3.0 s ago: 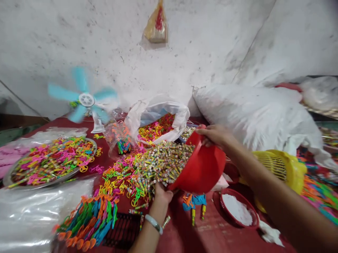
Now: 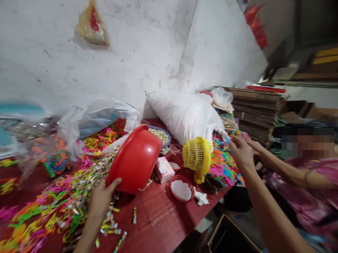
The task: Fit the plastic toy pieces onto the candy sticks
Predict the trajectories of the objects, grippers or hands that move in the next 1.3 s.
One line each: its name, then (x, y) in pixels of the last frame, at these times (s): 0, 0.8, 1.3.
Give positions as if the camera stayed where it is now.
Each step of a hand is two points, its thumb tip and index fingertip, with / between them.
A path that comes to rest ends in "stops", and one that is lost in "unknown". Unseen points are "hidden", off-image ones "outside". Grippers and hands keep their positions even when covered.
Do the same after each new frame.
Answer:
red plastic basin: (135, 162) (125, 160) (130, 155)
left hand: (119, 177)/(117, 174) (94, 173)/(99, 169) (106, 170)/(109, 165)
right hand: (224, 140)/(221, 140) (150, 164)/(143, 165) unknown

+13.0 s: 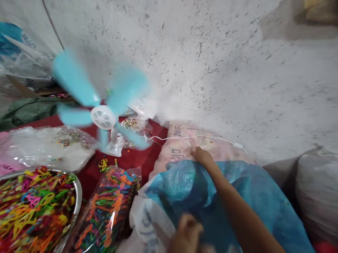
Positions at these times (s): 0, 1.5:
pink printed sack: (193, 144) (185, 164)
white power cord: (198, 136) (178, 124)
white and blue sack of toy pieces: (211, 207) (216, 221)
left hand: (194, 227)/(192, 211) (199, 173)/(196, 178)
right hand: (192, 152)/(194, 154) (185, 124)/(184, 124)

